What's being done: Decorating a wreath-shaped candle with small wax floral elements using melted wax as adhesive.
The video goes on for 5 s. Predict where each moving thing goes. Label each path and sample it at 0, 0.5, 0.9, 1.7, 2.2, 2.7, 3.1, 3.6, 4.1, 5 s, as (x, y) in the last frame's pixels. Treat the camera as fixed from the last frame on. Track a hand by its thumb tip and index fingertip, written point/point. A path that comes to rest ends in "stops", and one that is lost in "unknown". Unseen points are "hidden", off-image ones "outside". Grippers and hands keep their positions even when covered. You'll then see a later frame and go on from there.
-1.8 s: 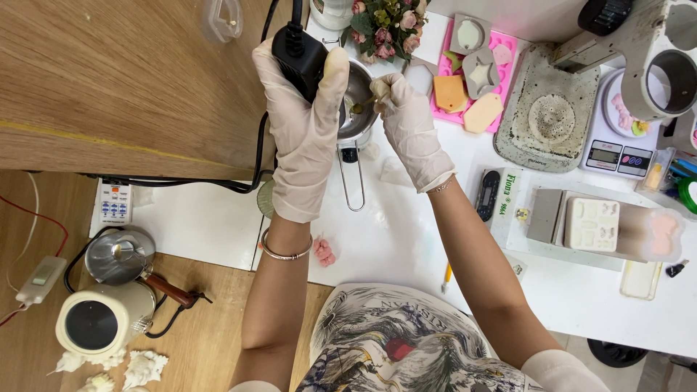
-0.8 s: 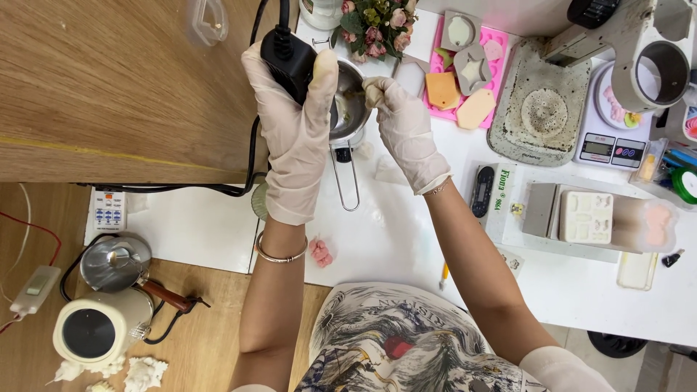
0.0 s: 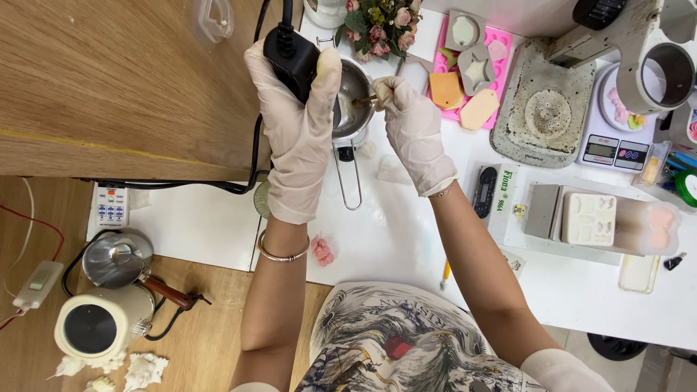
right hand: (381, 94)/(378, 89) (378, 97)/(375, 95) (379, 90)/(376, 91) (377, 91)/(376, 88) (378, 80)/(380, 85) (380, 78)/(377, 82) (378, 78)/(375, 80) (376, 75)/(375, 78) (374, 76)/(373, 84) (378, 85)/(375, 89)

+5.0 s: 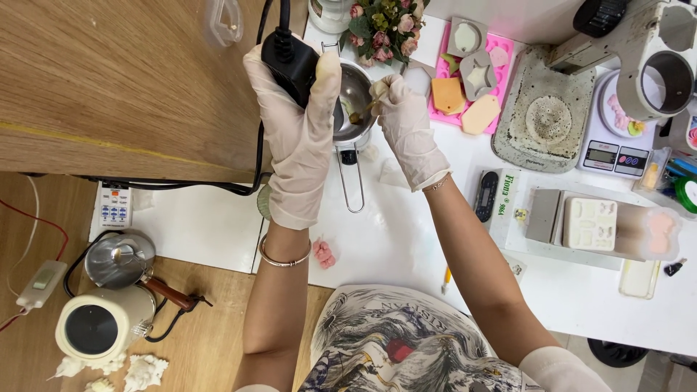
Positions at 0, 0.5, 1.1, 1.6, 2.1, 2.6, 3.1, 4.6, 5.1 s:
black heat gun with red nozzle: (300, 77) (293, 76) (293, 75) (290, 76) (164, 254) (86, 363) (174, 243) (220, 260) (224, 246)
long gold spoon: (374, 103) (362, 77) (361, 83) (375, 82) (395, 89) (394, 91) (398, 95) (394, 100) (386, 98)
left hand: (335, 73)/(295, 54) (330, 71)/(292, 54) (331, 69)/(292, 52) (325, 66)/(294, 55) (41, 317)/(100, 215) (131, 298)/(101, 291) (195, 222)/(162, 216) (210, 206)/(194, 222) (208, 201)/(190, 213)
right hand: (380, 88)/(377, 92) (370, 78)/(365, 78) (374, 86)/(367, 84) (386, 75)/(378, 73) (414, 74)/(403, 78) (411, 80)/(402, 81) (412, 83)/(404, 85) (400, 89)/(394, 88) (390, 88)/(388, 86)

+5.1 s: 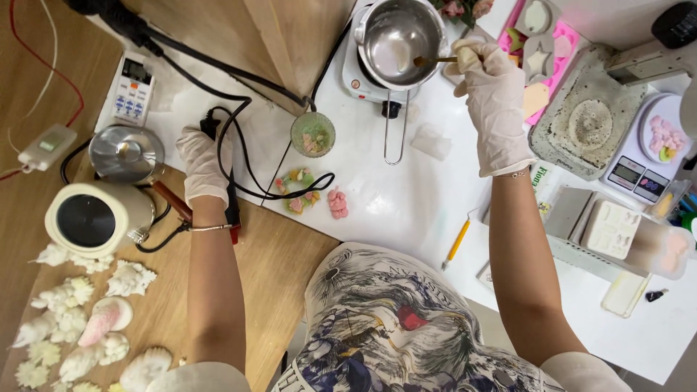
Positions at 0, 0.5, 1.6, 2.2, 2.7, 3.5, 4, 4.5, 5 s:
black heat gun with red nozzle: (227, 180) (222, 197) (213, 195) stops
long gold spoon: (451, 59) (448, 56) (450, 56) (446, 56) (444, 56) (444, 57) (453, 54) (454, 42) (460, 33)
green floral wreath candle: (296, 189) (296, 189) (303, 186) (315, 201) (312, 210) (313, 216) (319, 214) (374, 223) (358, 178)
left hand: (224, 127)/(201, 135) (210, 143)/(204, 149) (318, 203)/(276, 161) (326, 219)/(288, 171) (319, 225)/(294, 195) (297, 207)/(293, 203) (294, 209)/(301, 199) (336, 214)/(344, 210) (332, 187)/(323, 173)
right hand: (461, 49)/(456, 48) (463, 43)/(457, 43) (468, 42)/(462, 43) (463, 43)/(457, 44) (461, 43)/(455, 44) (462, 43)/(457, 45) (472, 40)/(465, 40) (470, 29)/(457, 31) (487, 1)/(471, 14)

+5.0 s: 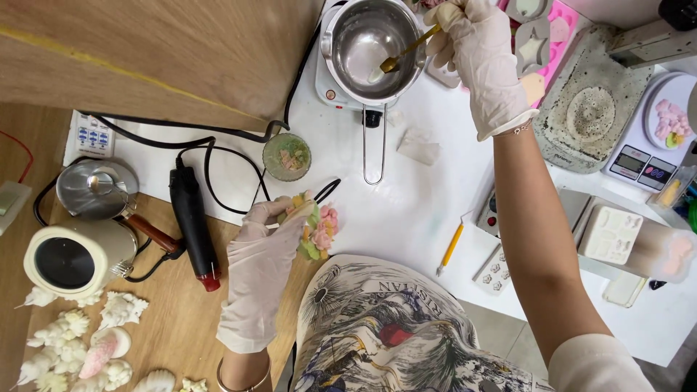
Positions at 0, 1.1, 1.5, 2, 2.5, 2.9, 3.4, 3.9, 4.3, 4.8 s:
long gold spoon: (421, 40) (433, 39) (438, 33) (437, 33) (431, 29) (435, 34) (435, 44) (445, 48) (473, 58) (466, 155)
green floral wreath candle: (314, 226) (402, 187) (408, 185) (411, 182) (405, 177) (402, 175) (400, 173) (382, 172) (378, 163) (375, 180)
steel melting pot with wire handle: (374, 50) (380, 44) (389, 38) (393, 33) (393, 29) (399, 25) (400, 24) (385, 26) (375, 27) (372, 58)
left hand: (301, 219)/(292, 204) (392, 150)/(399, 156) (401, 153)/(396, 151) (405, 154)/(394, 148) (403, 147)/(383, 145) (401, 143)/(374, 142) (396, 144)/(372, 142) (372, 139)/(366, 143) (359, 143)/(360, 132) (346, 161)/(351, 147)
right hand: (446, 4)/(431, 19) (460, 12)/(448, 25) (466, 11)/(455, 21) (469, 6)/(455, 19) (465, 8)/(449, 18) (471, 12)/(454, 23) (469, 19)/(455, 31) (489, 24)/(465, 39) (537, 36)/(506, 48) (546, 141)/(513, 147)

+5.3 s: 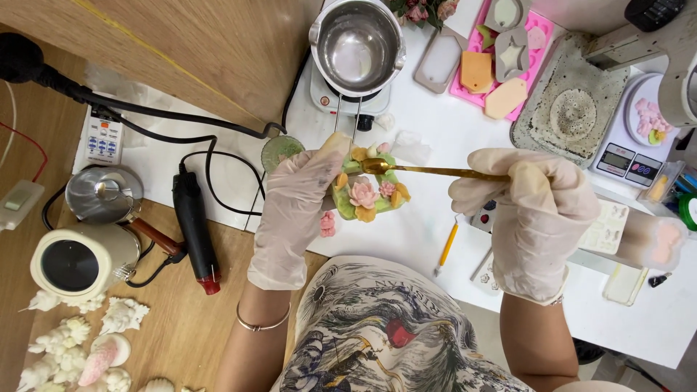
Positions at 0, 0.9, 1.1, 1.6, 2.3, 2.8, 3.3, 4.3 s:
long gold spoon: (452, 172) (426, 207) (426, 213) (433, 229) (441, 240) (458, 263) (603, 245) (567, 278)
green floral wreath candle: (369, 183) (372, 193) (374, 196) (381, 207) (390, 209) (400, 216) (416, 218) (416, 229)
left hand: (334, 159)/(342, 160) (336, 174)/(343, 168) (336, 172)/(344, 175) (346, 182)/(350, 188) (346, 182)/(353, 184) (361, 190)/(366, 189) (374, 196)/(381, 193) (384, 206)/(383, 194)
right hand: (528, 164)/(503, 172) (462, 227)/(469, 216) (459, 245)/(466, 231) (469, 292)/(475, 246) (485, 321)/(480, 267) (515, 340)/(493, 277) (669, 274)/(651, 279) (660, 317)/(595, 314)

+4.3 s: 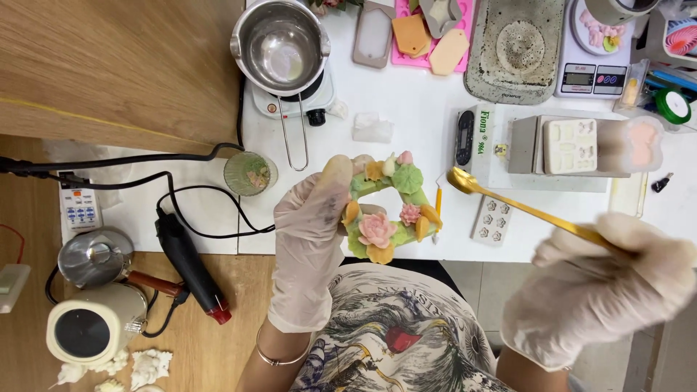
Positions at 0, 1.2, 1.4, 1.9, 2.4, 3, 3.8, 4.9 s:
long gold spoon: (544, 216) (653, 270) (589, 294) (629, 295) (416, 94) (298, 6) outside (466, 249)
green floral wreath candle: (389, 206) (404, 218) (398, 219) (410, 251) (296, 207) (277, 163) (283, 154) (419, 181)
left hand: (350, 191)/(349, 180) (370, 194)/(373, 186) (361, 191)/(377, 188) (365, 234)/(369, 218) (252, 191)/(275, 171) (228, 143)/(241, 138) (257, 121)/(276, 125) (369, 159)/(375, 134)
right hand: (641, 230)/(580, 244) outside outside/(658, 305) (667, 289)/(676, 259) (550, 76)/(471, 96) outside outside (466, 130)/(439, 147)

